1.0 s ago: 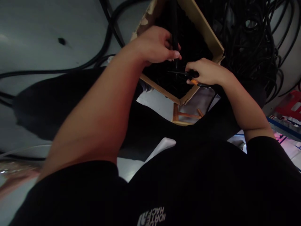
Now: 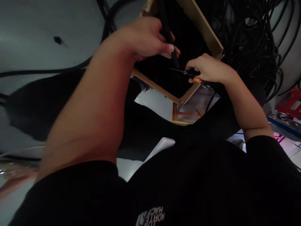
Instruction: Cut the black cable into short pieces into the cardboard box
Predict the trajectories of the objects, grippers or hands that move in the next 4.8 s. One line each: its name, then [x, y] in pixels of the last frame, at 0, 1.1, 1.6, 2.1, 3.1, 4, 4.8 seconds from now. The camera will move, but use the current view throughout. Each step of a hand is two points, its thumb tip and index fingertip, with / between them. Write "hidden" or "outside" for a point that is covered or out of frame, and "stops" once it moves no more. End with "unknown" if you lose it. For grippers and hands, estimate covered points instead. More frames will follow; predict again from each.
black cable: [169, 38] [175, 41] [172, 38] [172, 38] [157, 10] outside outside
orange-handled scissors: [191, 75] [189, 78] [190, 75] [189, 76] [218, 40] [234, 69] [208, 74]
left hand: [171, 51]/[174, 48] [178, 54]/[177, 55] [172, 51]/[179, 48] [171, 49]/[179, 47] [164, 20]/outside outside [159, 11]/[162, 7]
right hand: [191, 82]/[184, 76] [188, 85]/[183, 76] [189, 84]/[185, 75] [189, 84]/[185, 75] [209, 46]/[211, 40] [220, 64]/[223, 60] [193, 66]/[197, 62]

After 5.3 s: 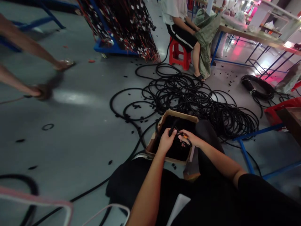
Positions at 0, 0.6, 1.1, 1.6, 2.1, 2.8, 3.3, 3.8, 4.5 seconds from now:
black cable: [172, 129] [171, 131] [173, 137] [172, 140] [174, 144] [175, 138] [176, 138] [174, 140] [172, 136]
orange-handled scissors: [183, 135] [187, 137] [187, 140] [186, 142] [187, 142] [186, 140] stops
left hand: [173, 130]/[173, 131] [168, 134]/[169, 134] [171, 139]/[172, 141] [170, 142]/[169, 146] [172, 143]/[171, 149] [175, 140]/[175, 139] [175, 139]/[175, 139] [172, 139]/[172, 143] [176, 137]/[173, 135]
right hand: [174, 138]/[178, 136] [181, 140]/[183, 137] [179, 142]/[184, 142] [178, 145]/[183, 143] [179, 147]/[184, 145] [179, 144]/[183, 142] stops

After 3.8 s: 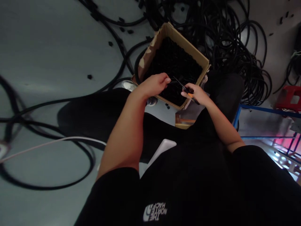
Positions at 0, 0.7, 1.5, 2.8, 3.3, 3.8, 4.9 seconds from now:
black cable: [170, 82] [170, 76] [173, 79] [171, 76] [171, 74] [172, 78] [172, 78]
left hand: [169, 81]/[168, 85] [174, 80]/[171, 76] [173, 82]/[174, 80] [175, 81]/[175, 73] [172, 79]/[173, 79] [176, 82]/[175, 74] [170, 77]/[173, 78]
right hand: [176, 93]/[184, 92] [177, 91]/[181, 90] [176, 86]/[184, 88] [175, 82]/[181, 88] [176, 88]/[184, 88] [172, 88]/[178, 89] [174, 87]/[182, 88]

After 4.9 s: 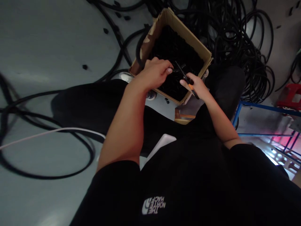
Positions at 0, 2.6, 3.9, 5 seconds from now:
black cable: [172, 70] [182, 63] [176, 65] [173, 63]
orange-handled scissors: [188, 80] [185, 89] stops
smartphone: hidden outside [226, 98] [226, 100]
left hand: [170, 69]/[173, 71] [193, 73]/[185, 66] [183, 73]/[178, 65] [176, 69]/[172, 61]
right hand: [174, 80]/[183, 82] outside [224, 112]/[228, 98] [235, 107]/[228, 96]

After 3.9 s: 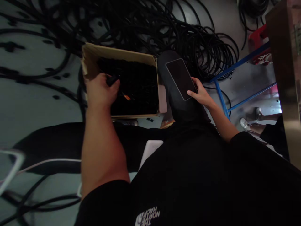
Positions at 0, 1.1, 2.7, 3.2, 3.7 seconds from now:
black cable: [111, 80] [114, 81] [115, 82] [116, 84] [120, 87]
smartphone: [181, 79] [180, 80] [180, 80] [180, 82] [176, 84]
left hand: [124, 83]/[117, 79] [119, 84]/[113, 80] [121, 85]/[114, 81] [122, 87]/[114, 83] [124, 89]/[118, 86]
right hand: [185, 92]/[187, 78] [188, 81]/[184, 76] [186, 85]/[185, 76] [190, 83]/[184, 80] [188, 88]/[184, 86]

